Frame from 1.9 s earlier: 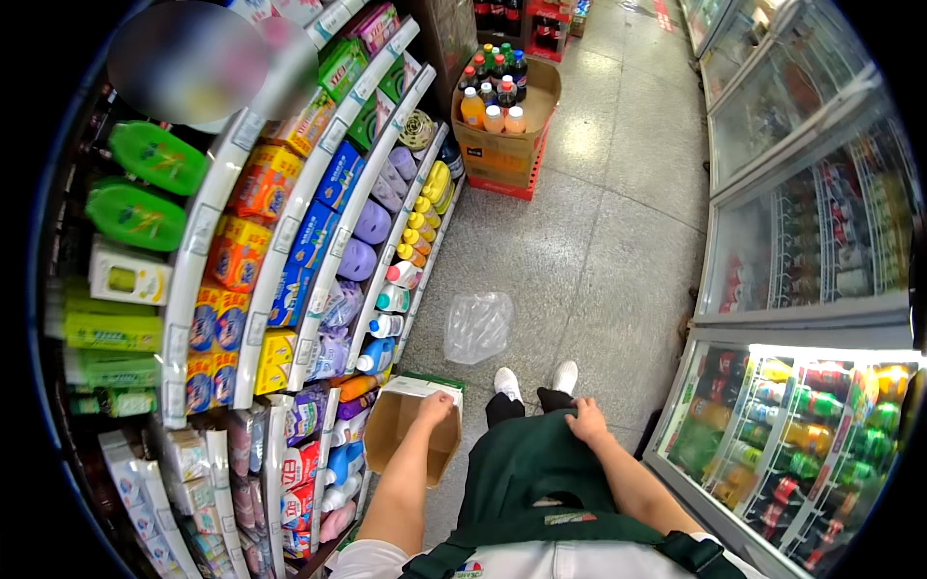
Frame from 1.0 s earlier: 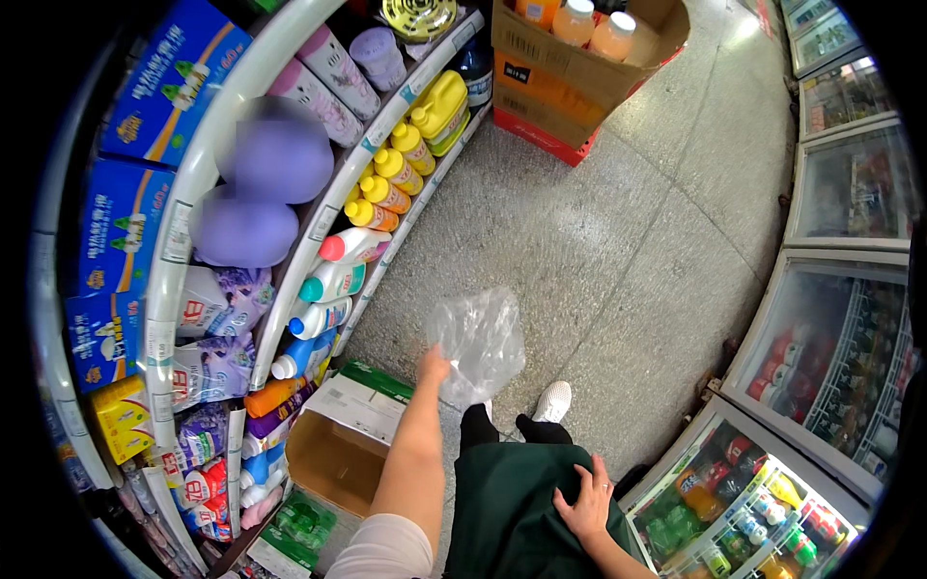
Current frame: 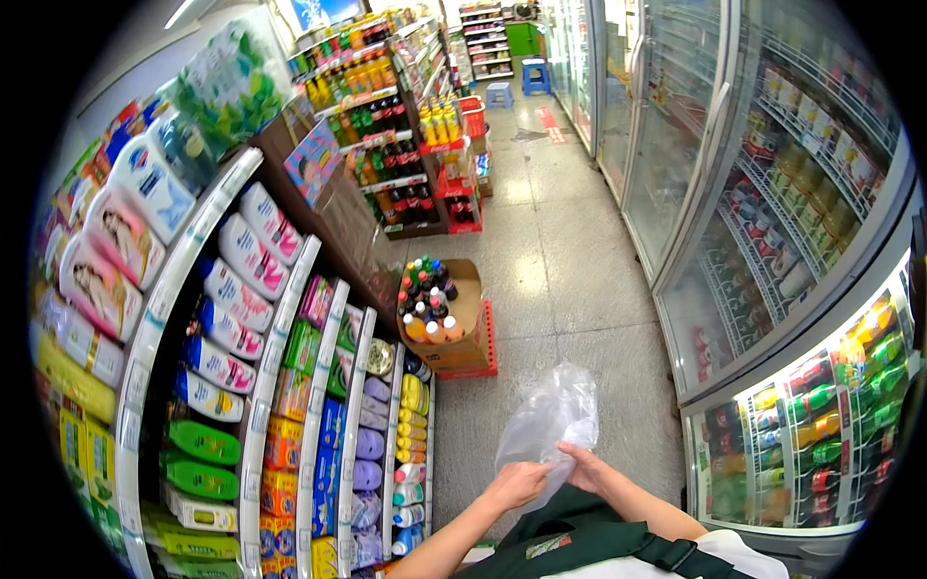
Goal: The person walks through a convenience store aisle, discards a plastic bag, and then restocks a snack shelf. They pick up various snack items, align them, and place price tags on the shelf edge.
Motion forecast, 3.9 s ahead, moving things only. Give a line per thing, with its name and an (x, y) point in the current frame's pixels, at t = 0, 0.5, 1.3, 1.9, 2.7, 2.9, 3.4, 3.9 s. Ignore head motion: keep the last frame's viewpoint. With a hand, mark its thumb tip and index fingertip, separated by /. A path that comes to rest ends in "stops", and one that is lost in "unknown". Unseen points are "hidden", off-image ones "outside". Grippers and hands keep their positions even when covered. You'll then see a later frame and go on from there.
clear plastic bag: (550, 431) (630, 244) (543, 120) (529, 81) (534, 62) (533, 56) (520, 47) (514, 43)
left hand: (543, 478)/(549, 470) (606, 296)/(602, 255) (553, 130)/(549, 128) (529, 84)/(529, 88) (539, 61)/(535, 65) (538, 53)/(532, 56) (523, 45)/(518, 45) (516, 42)/(512, 45)
right hand: (561, 443)/(545, 445) (631, 264)/(623, 259) (554, 137)/(554, 123) (542, 88)/(536, 79) (529, 68)/(535, 64) (529, 60)/(534, 57) (519, 49)/(521, 49) (512, 45)/(514, 45)

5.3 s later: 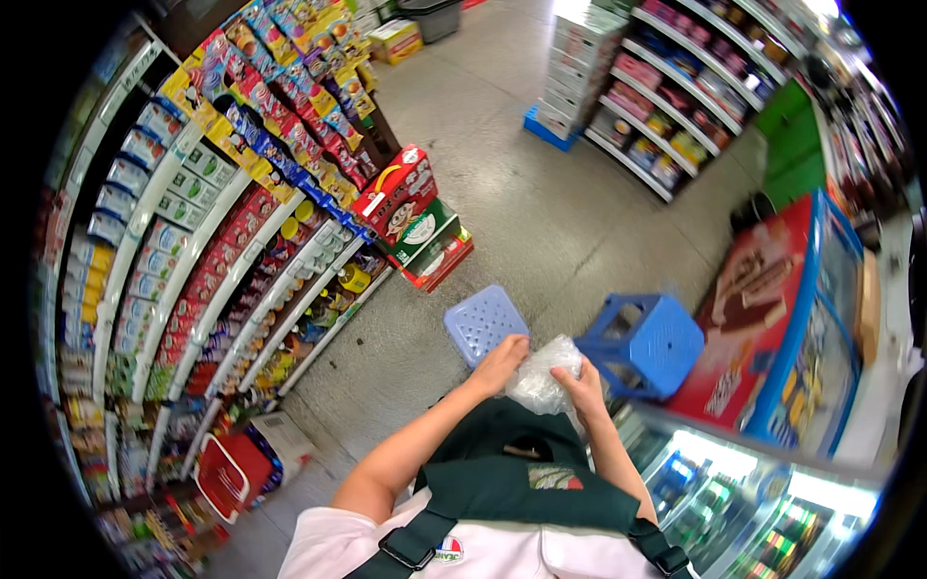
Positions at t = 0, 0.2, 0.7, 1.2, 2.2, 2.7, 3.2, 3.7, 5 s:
clear plastic bag: (545, 378) (549, 347) (517, 331) (468, 345) (447, 357) (613, 391) (658, 398) (648, 367) (363, 428)
small lavender plastic stool: (485, 324) (485, 324) (483, 333) (438, 346) (395, 329) stops
tall blue plastic stool: (642, 346) (642, 346) (642, 346) (642, 346) (642, 346) (642, 346) (639, 350) (619, 334) (345, 415)
left hand: (523, 342)/(526, 342) (485, 339)/(481, 349) (470, 349)/(451, 353) (431, 365)/(425, 367) (407, 354)/(383, 354) (568, 346)/(549, 328) (642, 354)/(617, 331) (612, 336)/(590, 327) (318, 449)/(320, 447)
right hand: (552, 369)/(557, 353) (552, 334)/(551, 334) (511, 317)/(516, 318) (463, 335)/(465, 328) (443, 347)/(452, 340) (629, 378)/(624, 381) (672, 387)/(674, 391) (656, 354)/(662, 356) (352, 419)/(367, 403)

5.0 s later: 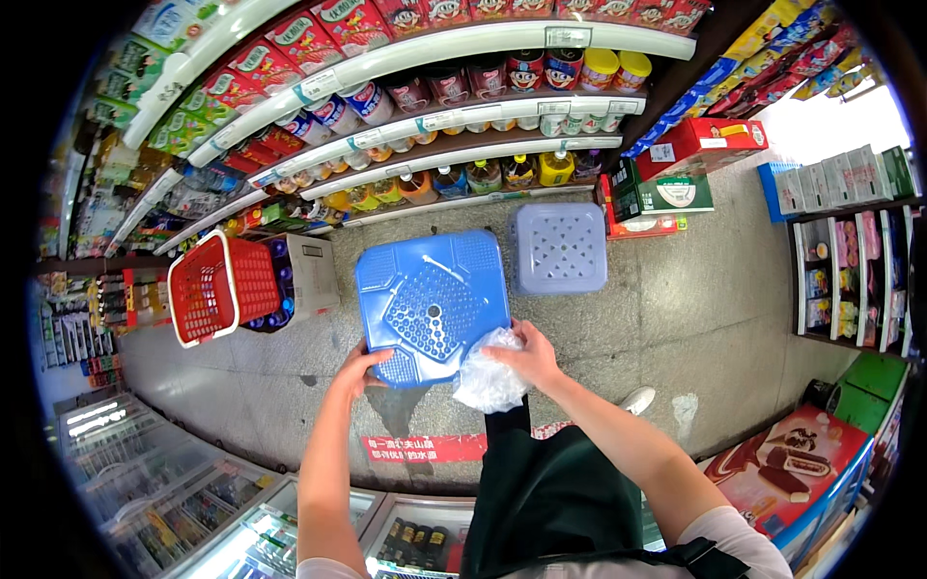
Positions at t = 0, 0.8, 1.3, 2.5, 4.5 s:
clear plastic bag: (490, 372) (604, 372) (785, 421) (859, 408) (842, 397)
tall blue plastic stool: (432, 307) (438, 266) (438, 266) hidden hidden
left hand: (391, 353)/(383, 338) (500, 351)/(473, 324) (780, 454)/(776, 438) (859, 407)/(861, 400) (826, 391)/(829, 389)
right hand: (486, 354)/(513, 341) (611, 350)/(626, 352) (794, 430)/(784, 428) (861, 432)/(856, 433) (861, 476)/(862, 473)

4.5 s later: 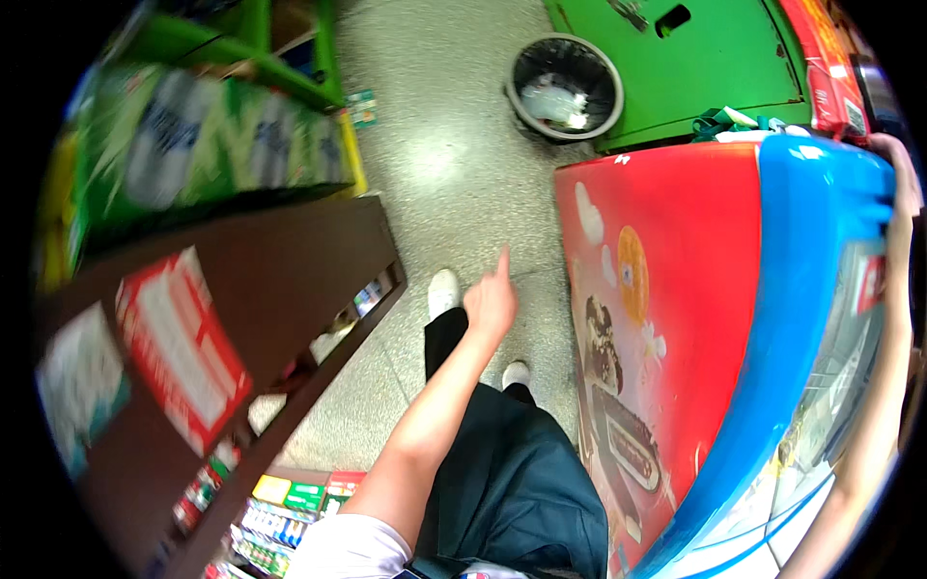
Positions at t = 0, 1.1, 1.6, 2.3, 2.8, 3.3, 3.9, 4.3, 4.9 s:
left hand: (502, 287)/(503, 247) (366, 540)/(357, 528) (324, 543)/(314, 529) (250, 578)/(242, 563) unknown
right hand: (892, 165)/(882, 129) (459, 545)/(471, 529) (389, 571)/(392, 557) outside unknown

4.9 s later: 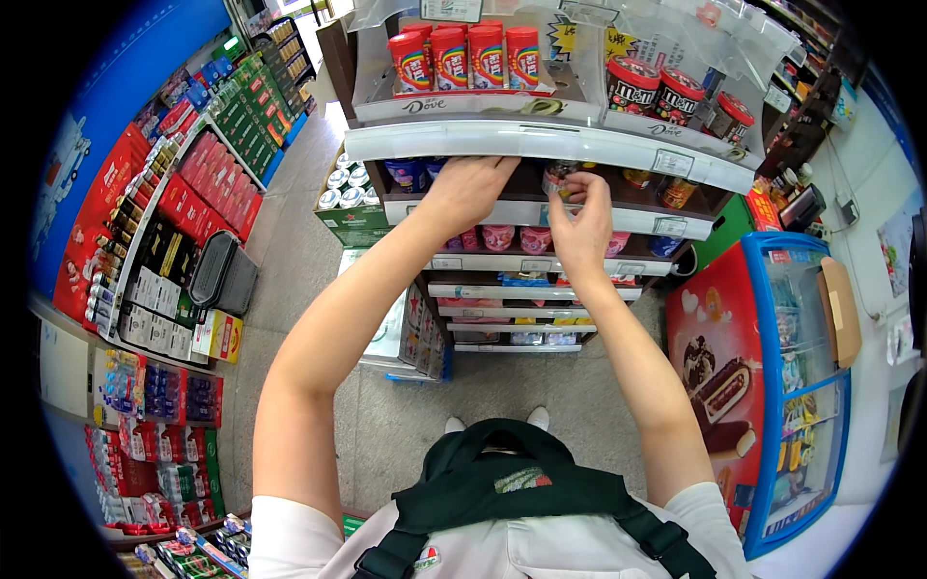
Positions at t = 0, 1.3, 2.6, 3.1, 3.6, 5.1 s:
blue and purple snack cup: (436, 169) hidden hidden (412, 177) (413, 176) (429, 174)
blue and pink snack cup: hidden (500, 172) (446, 174) (446, 174) (448, 173) (454, 174)
left hand: (500, 184)/(513, 152) (500, 186)/(504, 140) (426, 194)/(433, 145) (402, 183)/(409, 149) (402, 179)/(410, 146) (562, 178)/(539, 148)
right hand: (553, 196)/(572, 179) (510, 193)/(527, 151) (496, 190)/(491, 147) (474, 183)/(479, 137) (444, 181)/(450, 135) (611, 191)/(615, 167)

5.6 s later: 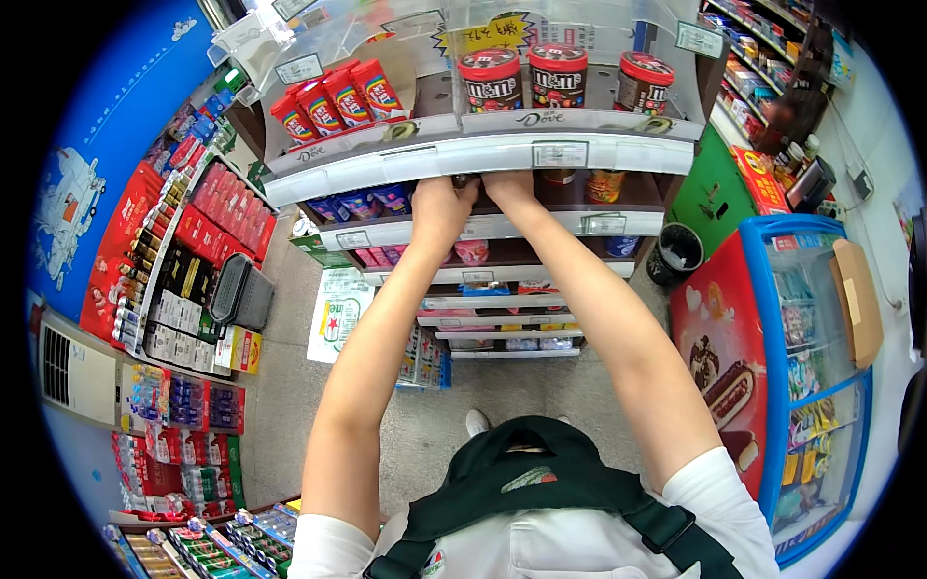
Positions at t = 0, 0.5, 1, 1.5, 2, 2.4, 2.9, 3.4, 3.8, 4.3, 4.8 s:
left hand: (476, 186)/(460, 164) (482, 203)/(496, 157) (511, 189)/(492, 165) (542, 221)/(535, 187) (568, 174)/(549, 149) (556, 188)/(534, 157) (539, 217)/(522, 175) (520, 216)/(495, 187) (598, 228)/(599, 178) (597, 179)/(598, 146) (598, 186)/(601, 145)
right hand: (474, 152)/(485, 133) (487, 167)/(500, 148) (515, 195)/(518, 170) (566, 204)/(572, 171) (539, 164)/(533, 153) (547, 174)/(553, 149) (543, 193)/(567, 166) (550, 191)/(571, 171) (611, 193)/(633, 174) (610, 190)/(622, 161) (605, 143)/(606, 121)

